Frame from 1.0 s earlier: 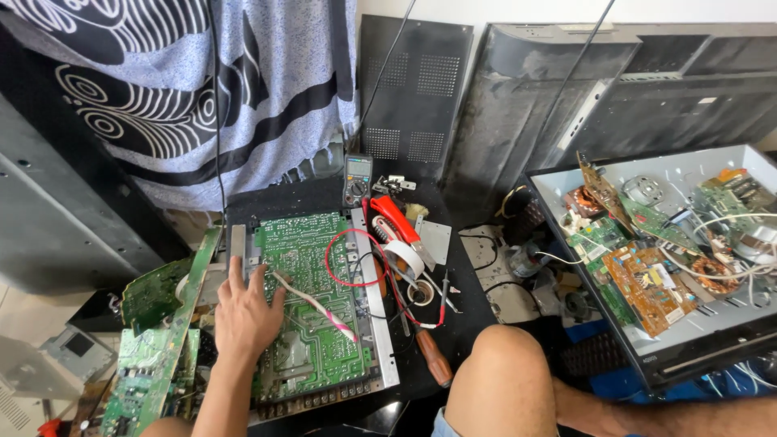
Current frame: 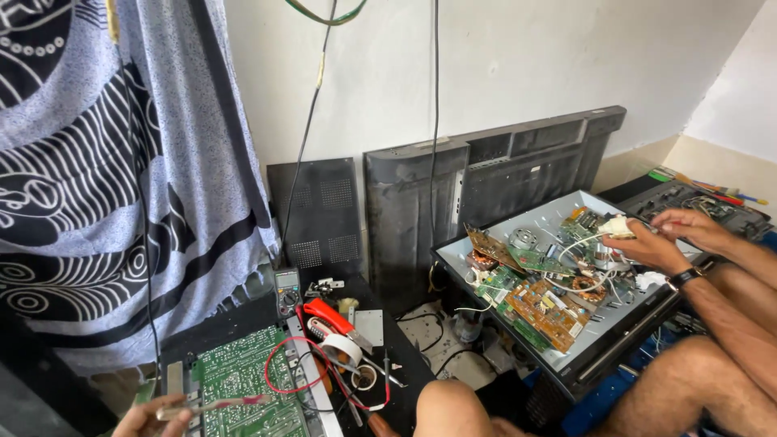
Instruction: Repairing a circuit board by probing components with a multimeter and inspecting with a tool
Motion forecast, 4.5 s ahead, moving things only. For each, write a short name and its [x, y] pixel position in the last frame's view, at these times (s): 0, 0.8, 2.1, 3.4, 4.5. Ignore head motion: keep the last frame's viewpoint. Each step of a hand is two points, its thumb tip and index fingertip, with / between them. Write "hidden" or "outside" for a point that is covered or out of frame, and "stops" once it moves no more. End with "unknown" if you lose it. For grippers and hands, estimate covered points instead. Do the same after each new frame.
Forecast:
pink and white toothbrush: [216, 404] [218, 376] [275, 339] [249, 350] [258, 403]
left hand: [186, 406]/[176, 392] outside/[110, 435] outside/[181, 435] outside outside
right hand: [567, 356]/[557, 344] [249, 393]/[238, 379] [291, 350]/[278, 326] [273, 375]/[260, 339] outside/[261, 409]

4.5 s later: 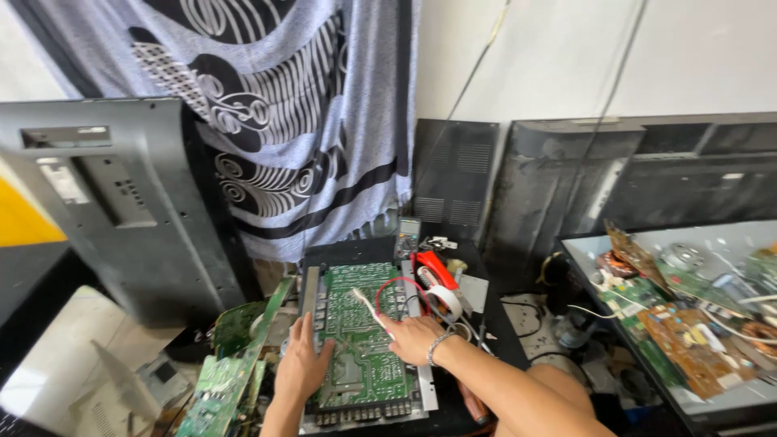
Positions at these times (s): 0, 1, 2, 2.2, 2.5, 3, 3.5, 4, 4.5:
pink and white toothbrush: [374, 312] [377, 295] [400, 291] [372, 324] [388, 301] [374, 309] [377, 317] stops
orange and grey soldering iron: hidden hidden hidden hidden hidden hidden [513, 353] [513, 353] [527, 345]
left hand: [334, 340]/[310, 314] [353, 334]/[332, 311] [351, 333]/[334, 312] [349, 332]/[335, 312] [349, 335]/[334, 314] [347, 333]/[332, 310] [345, 334]/[331, 306] [347, 330]/[333, 305] [351, 326]/[336, 306]
right hand: [392, 344]/[378, 315] [389, 324]/[378, 305] [407, 325]/[401, 305] [390, 343]/[382, 327] [400, 329]/[395, 309] [381, 346]/[385, 311] [565, 350]/[556, 341] [558, 425]/[548, 424] [551, 381]/[532, 361]

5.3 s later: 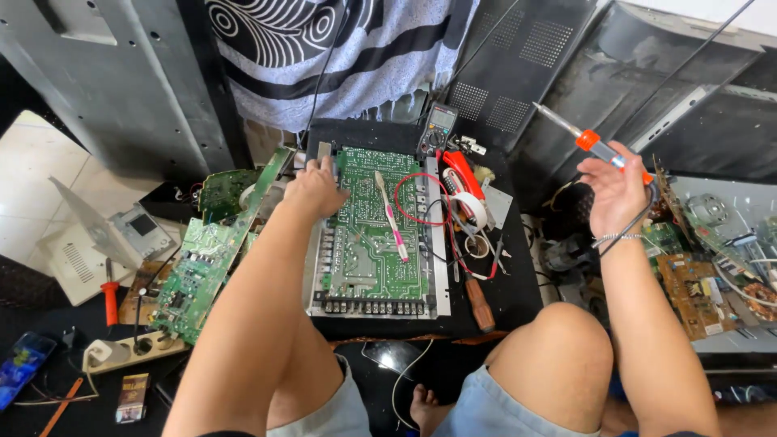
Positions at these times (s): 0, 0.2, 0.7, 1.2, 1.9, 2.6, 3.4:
orange and grey soldering iron: [590, 142] [539, 107] [416, 146] [420, 156] [419, 157] [419, 159] [549, 294]
left hand: [351, 193]/[325, 157] [348, 190]/[317, 157] [352, 181]/[309, 152] [352, 188]/[310, 157] [352, 187]/[310, 157] [354, 189]/[312, 158] [313, 195]/[293, 185]
right hand: [634, 159]/[608, 144] [572, 110]/[560, 106] [443, 133]/[424, 130] [440, 140]/[425, 140] [437, 142]/[423, 141] [437, 144]/[425, 143] [553, 305]/[555, 288]

